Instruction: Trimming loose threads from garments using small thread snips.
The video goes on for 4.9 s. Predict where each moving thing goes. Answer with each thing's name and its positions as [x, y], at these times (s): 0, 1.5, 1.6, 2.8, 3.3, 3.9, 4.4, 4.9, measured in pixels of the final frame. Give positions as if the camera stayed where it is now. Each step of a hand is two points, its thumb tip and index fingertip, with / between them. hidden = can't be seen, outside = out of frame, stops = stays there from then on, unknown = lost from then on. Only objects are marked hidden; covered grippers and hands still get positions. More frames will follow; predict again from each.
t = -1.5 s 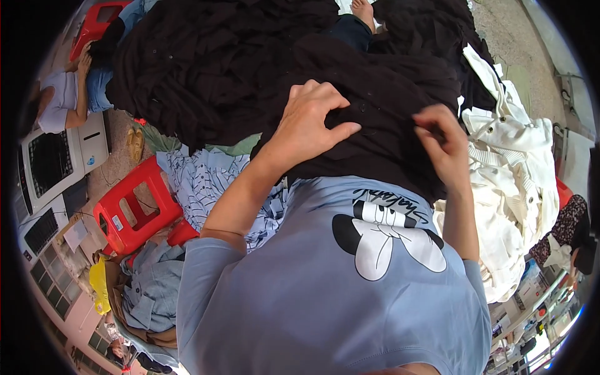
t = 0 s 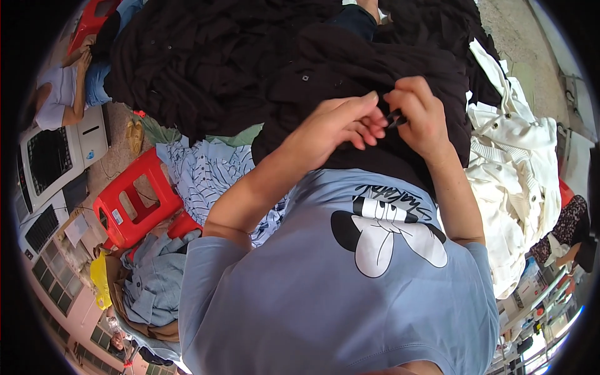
small black thread snips: [395, 119] [391, 98] [391, 98] [411, 93] [386, 99] [387, 101] [386, 100] [409, 98]
black button-up shirt: [367, 94] [383, 99] stops
left hand: [368, 101]/[375, 119] [371, 101]/[382, 99] [372, 101]/[382, 99] [357, 94]/[367, 99] [362, 97]/[374, 98] [362, 97]/[373, 98] [362, 99]/[375, 99] [345, 87]/[360, 100]
right hand: [396, 106]/[391, 96] [395, 108]/[401, 93] [395, 107]/[401, 93] [406, 99]/[412, 83] [388, 107]/[393, 96] [391, 110]/[396, 97] [390, 109]/[394, 97] [398, 99]/[401, 90]

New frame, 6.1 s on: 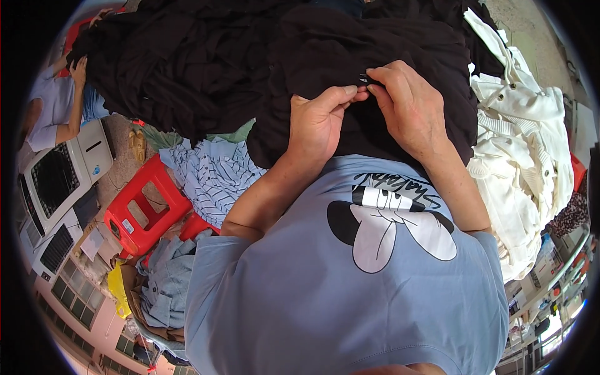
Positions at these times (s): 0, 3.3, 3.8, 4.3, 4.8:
small black thread snips: [369, 81] hidden [504, 125] [403, 75] [410, 68]
black button-up shirt: [367, 80] [340, 61] [380, 79] [364, 86] [356, 82]
left hand: [344, 90]/[355, 89] [253, 19]/[259, 9] [352, 113]/[353, 100] [339, 114]/[346, 89] [310, 99]/[316, 72]
right hand: [373, 86]/[376, 75] [431, 48]/[430, 36] [495, 124]/[495, 112] [395, 97]/[390, 89] [404, 88]/[401, 75]

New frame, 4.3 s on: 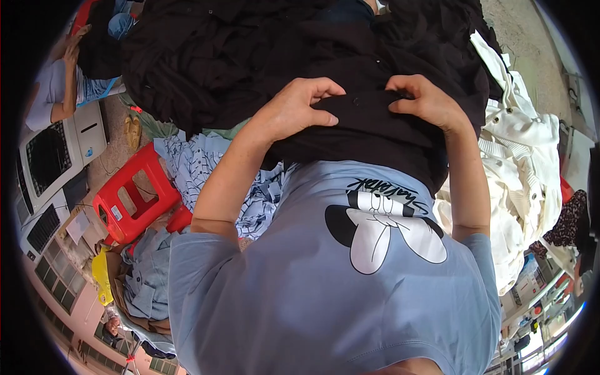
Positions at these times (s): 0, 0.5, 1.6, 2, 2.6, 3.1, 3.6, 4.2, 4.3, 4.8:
small black thread snips: [403, 92] [411, 85] [404, 105] [393, 99] [389, 95] [408, 97] [413, 100] [397, 97] stops
black button-up shirt: [364, 98] [357, 94] [377, 89] [380, 92] stops
left hand: [337, 124]/[346, 100] [311, 106]/[319, 80] [364, 90]/[372, 93] [370, 92]/[376, 96] [373, 93]/[380, 96] [374, 92]/[381, 98] [364, 83]/[376, 91] [362, 87]/[375, 95] stops
right hand: [393, 112]/[388, 103] [402, 104]/[401, 91] [394, 112]/[399, 96] [395, 106]/[402, 85] [396, 105]/[399, 84] [395, 99]/[398, 83] [404, 98]/[401, 92] [395, 102]/[404, 91] stops

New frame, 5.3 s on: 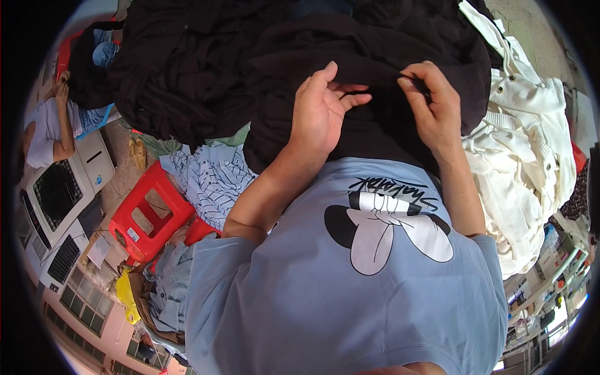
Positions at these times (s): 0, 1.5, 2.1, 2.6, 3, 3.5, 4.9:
small black thread snips: [414, 82] [392, 71] [380, 75] [397, 77] [388, 80] stops
left hand: [339, 69]/[349, 72] [350, 74]/[361, 78] [352, 76]/[363, 78] [354, 76]/[361, 82] [359, 78]/[368, 80] [363, 79]/[373, 79] [350, 74]/[362, 78]
right hand: [403, 83]/[406, 75] [387, 82]/[393, 69] [382, 84]/[385, 70] [383, 80]/[390, 65] [388, 89]/[397, 70] [389, 88]/[396, 75] [388, 83]/[396, 67]

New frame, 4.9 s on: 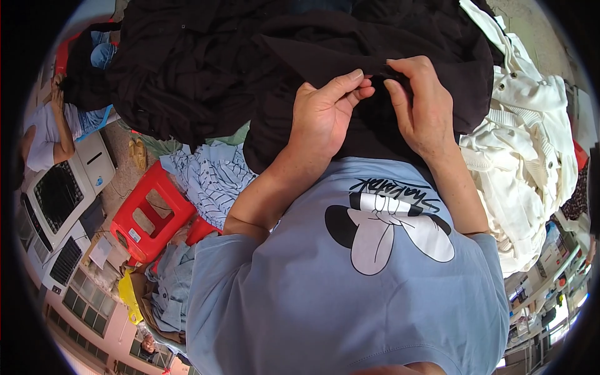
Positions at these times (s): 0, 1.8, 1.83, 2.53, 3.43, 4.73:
small black thread snips: [390, 74] [378, 80] [378, 80] [375, 78] [380, 29] [384, 98]
left hand: [350, 72]/[362, 76] [354, 79]/[363, 80] [354, 79]/[363, 80] [355, 79]/[364, 83] [323, 90]/[331, 86] unknown
right hand: [389, 81]/[396, 64] [382, 85]/[384, 75] [382, 85]/[384, 75] [380, 85]/[382, 76] [362, 37]/[368, 26] [386, 102]/[376, 92]

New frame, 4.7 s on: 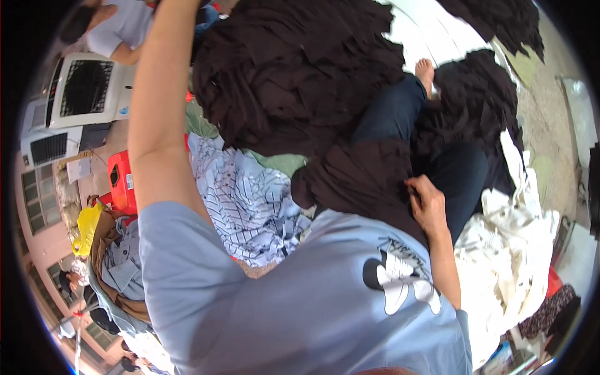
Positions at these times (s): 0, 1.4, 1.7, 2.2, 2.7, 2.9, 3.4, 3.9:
small black thread snips: [413, 191] [510, 224] [434, 169] [417, 174] [422, 179] [448, 181] [445, 183] [420, 175]
black button-up shirt: [361, 180] [414, 167] [412, 171] [408, 168] [405, 168] [406, 170] [395, 171] [405, 170]
right hand: [413, 195]/[411, 184] [507, 219]/[511, 212] [433, 172]/[428, 159] [402, 185]/[399, 175] [405, 187]/[406, 179] [433, 187]/[435, 182] [433, 188]/[434, 181] [414, 177]/[420, 168]

